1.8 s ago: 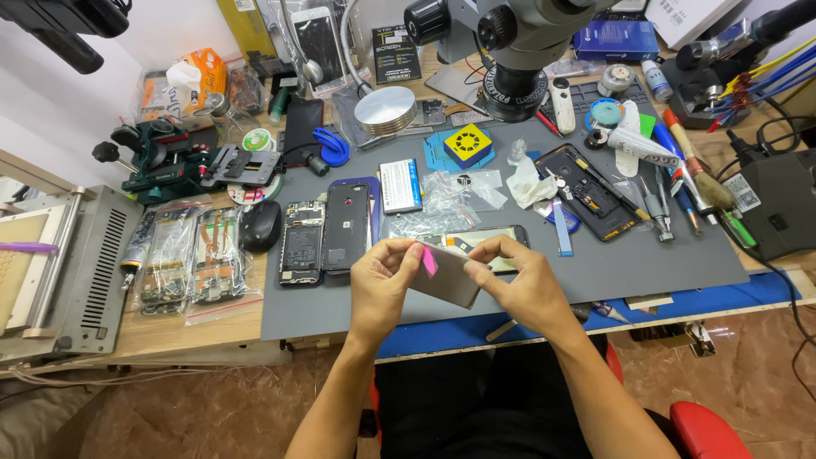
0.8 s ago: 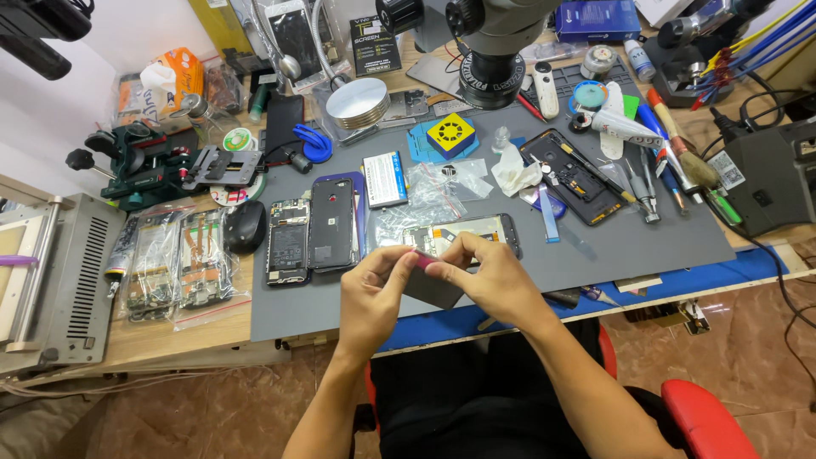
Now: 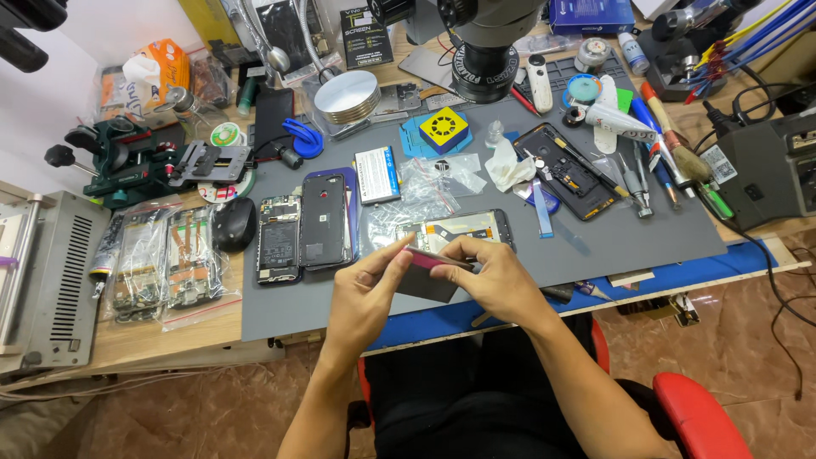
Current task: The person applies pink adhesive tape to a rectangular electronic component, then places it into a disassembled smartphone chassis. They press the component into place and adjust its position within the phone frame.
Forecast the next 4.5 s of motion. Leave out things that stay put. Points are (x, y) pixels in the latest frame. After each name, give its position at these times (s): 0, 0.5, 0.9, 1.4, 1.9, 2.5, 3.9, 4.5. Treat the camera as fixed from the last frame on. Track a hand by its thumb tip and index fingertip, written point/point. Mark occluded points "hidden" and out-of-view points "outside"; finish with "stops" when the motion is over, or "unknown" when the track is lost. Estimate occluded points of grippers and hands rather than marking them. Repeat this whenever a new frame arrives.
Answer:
silver phone battery: (431, 277) (352, 236) (350, 246) (369, 251) (372, 252) stops
pink adhesive strip: (426, 260) (354, 218) (360, 229) (380, 232) (382, 234) (381, 236) (390, 240) (390, 244)
pink adhesive strip: (542, 210) (542, 210) (531, 208) (518, 202) (520, 207) (534, 183) (390, 268) (384, 262)
left hand: (407, 256)/(414, 234) (348, 237)/(352, 203) (367, 242)/(362, 208) (396, 250)/(392, 216) (382, 244)/(390, 213) (393, 249)/(392, 215) (412, 255)/(409, 229) (417, 255)/(405, 227)
right hand: (431, 268)/(433, 264) (523, 215)/(527, 213) (538, 222)/(552, 222) (525, 213)/(529, 210) (539, 220)/(562, 219) (533, 227)/(542, 188) (430, 259)/(427, 245) (415, 258)/(424, 249)

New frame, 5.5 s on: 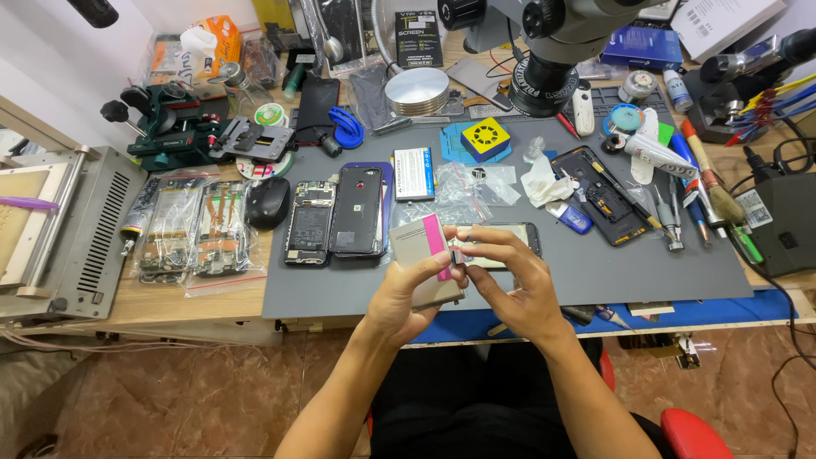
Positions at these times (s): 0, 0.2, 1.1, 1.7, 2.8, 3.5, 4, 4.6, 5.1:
silver phone battery: (425, 259) (424, 260) (463, 267) (464, 267) (468, 265) (472, 245) (480, 236) (448, 210) (471, 217)
pink adhesive strip: (436, 242) (436, 242) (485, 243) (488, 246) (491, 242) (488, 229) (470, 220) (437, 196) (462, 207)
pink adhesive strip: (459, 252) (460, 253) (517, 287) (520, 286) (489, 288) (451, 263) (444, 262) (445, 229) (471, 235)
left hand: (450, 255)/(453, 227) (446, 257)/(453, 232) (478, 298)/(476, 271) (478, 298)/(492, 281) (479, 304)/(488, 288) (415, 246)/(429, 236) (449, 248)/(461, 248) (421, 230)/(428, 220) (443, 243)/(451, 233)
right hand: (466, 268)/(462, 249) (467, 265)/(462, 245) (526, 290)/(522, 278) (508, 289)/(503, 280) (489, 286)/(497, 284) (488, 256)/(486, 254) (502, 235)/(506, 232) (545, 215)/(552, 196) (446, 245)/(492, 205)

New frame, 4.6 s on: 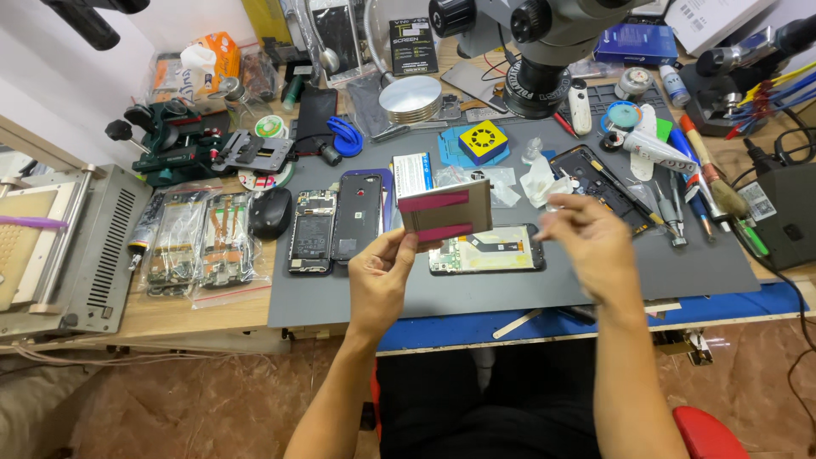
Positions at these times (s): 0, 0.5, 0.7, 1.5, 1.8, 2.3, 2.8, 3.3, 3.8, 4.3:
silver phone battery: (446, 214) (470, 220) (469, 220) (474, 248) (481, 263) (450, 255) stops
pink adhesive strip: (435, 200) (460, 210) (458, 207) (459, 245) (474, 247) (452, 228) (457, 221) (452, 223) (462, 227) (460, 225)
pink adhesive strip: (444, 233) (471, 238) (461, 240) (467, 270) (484, 282) (479, 260) (482, 248) (483, 249) (487, 256) (483, 260)
left hand: (420, 235)/(427, 225) (442, 248)/(450, 236) (447, 243)/(457, 231) (449, 254)/(453, 238) (478, 317)/(448, 214) (469, 273)/(428, 213) (466, 272)/(431, 222) (462, 275)/(428, 225) (467, 276)/(441, 221) (473, 276)/(443, 218)
right hand: (544, 216)/(550, 197) (446, 249)/(491, 207) (483, 220)/(488, 202) (463, 230)/(488, 243) (499, 225)/(479, 240) (514, 239)/(503, 226) (480, 260)/(479, 241) (495, 233)/(478, 236) (493, 243)/(489, 255) (487, 262)/(488, 259)

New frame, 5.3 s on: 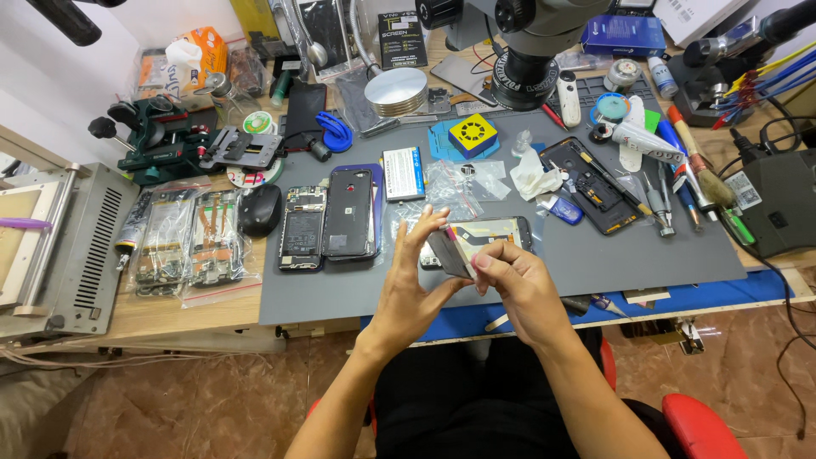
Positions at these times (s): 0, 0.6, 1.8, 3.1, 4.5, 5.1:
silver phone battery: (450, 254) (453, 263) (453, 259) (463, 266) (470, 270) (474, 282)
pink adhesive strip: (450, 233) (444, 249) (444, 248) (468, 243) (493, 243) (489, 255)
pink adhesive strip: (469, 265) (465, 277) (498, 266) (562, 236) stops
left hand: (474, 279)/(446, 219) (478, 285)/(455, 235) (485, 286)/(452, 230) (474, 294)/(453, 223) (471, 297)/(458, 238) (488, 318)/(474, 245)
right hand: (482, 255)/(476, 268) (470, 266)/(469, 276) (523, 262)/(515, 262) (503, 262)/(495, 252) (505, 233)/(497, 243) (495, 247)/(488, 261)

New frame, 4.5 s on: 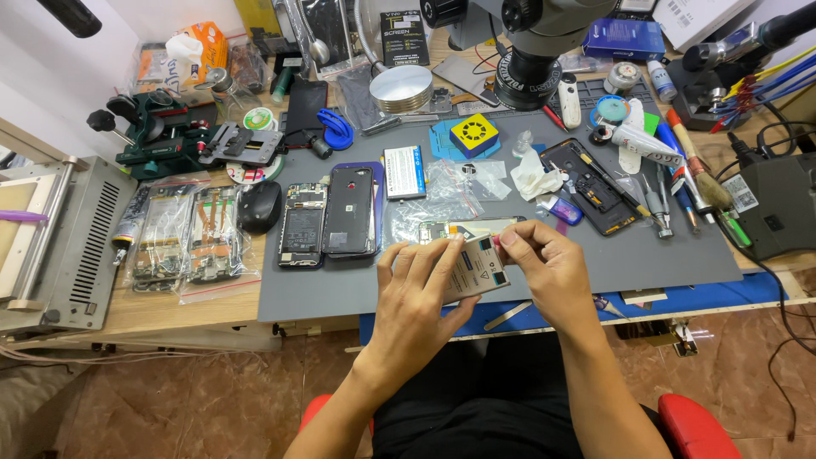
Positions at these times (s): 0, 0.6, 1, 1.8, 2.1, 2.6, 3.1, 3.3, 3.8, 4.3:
silver phone battery: (472, 268) (476, 280) (476, 287) (441, 272) (431, 267) (418, 260) (427, 234) (444, 245) (461, 266) (496, 236)
pink adhesive strip: (495, 241) (490, 253) (478, 264) (470, 259) (475, 258) (545, 239) (571, 188) stops
left hand: (472, 295)/(460, 236) (489, 316)/(476, 242) (489, 335)/(478, 252) (442, 316)/(434, 231) (432, 315)/(424, 225) (419, 305)/(420, 218) (430, 265)/(415, 211) (452, 278)/(425, 218) (459, 292)/(455, 230) (450, 272)/(424, 203)
right hand: (507, 232)/(498, 241) (497, 245)/(489, 259) (490, 256)/(486, 270) (502, 255)/(501, 268) (507, 257)/(506, 270) (561, 239)/(556, 245) (632, 207)/(648, 236) (603, 204)/(608, 205) (472, 290)/(463, 249) (511, 259)/(505, 224)

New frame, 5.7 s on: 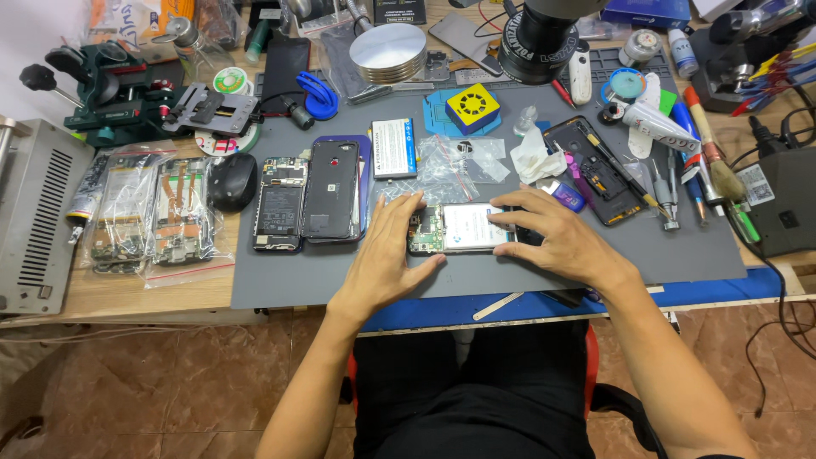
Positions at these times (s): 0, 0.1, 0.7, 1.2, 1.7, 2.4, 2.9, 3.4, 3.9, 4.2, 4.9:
silver phone battery: (478, 226) (479, 225) (480, 226) (479, 227) (483, 227) (487, 225) (490, 225) (437, 238) stops
open smartphone chassis with green circuit board: (467, 228) (468, 228) (469, 228) (469, 229) (474, 227) (476, 224) (476, 222) (430, 222) stops
left hand: (443, 259)/(422, 193) (443, 258)/(422, 192) (442, 254)/(421, 193) (444, 255)/(438, 204) (480, 245)/(473, 207) (474, 251)/(465, 197) (467, 228)/(420, 173) (427, 219)/(437, 206) stops
right hand: (495, 249)/(489, 220) (496, 250)/(491, 220) (496, 250)/(492, 218) (495, 246)/(492, 227) (491, 245)/(484, 219) (482, 259)/(488, 201) (490, 211)/(487, 206) (453, 224)/(447, 227) (454, 232)/(452, 233) (461, 224)/(456, 230) (452, 240)/(449, 228)

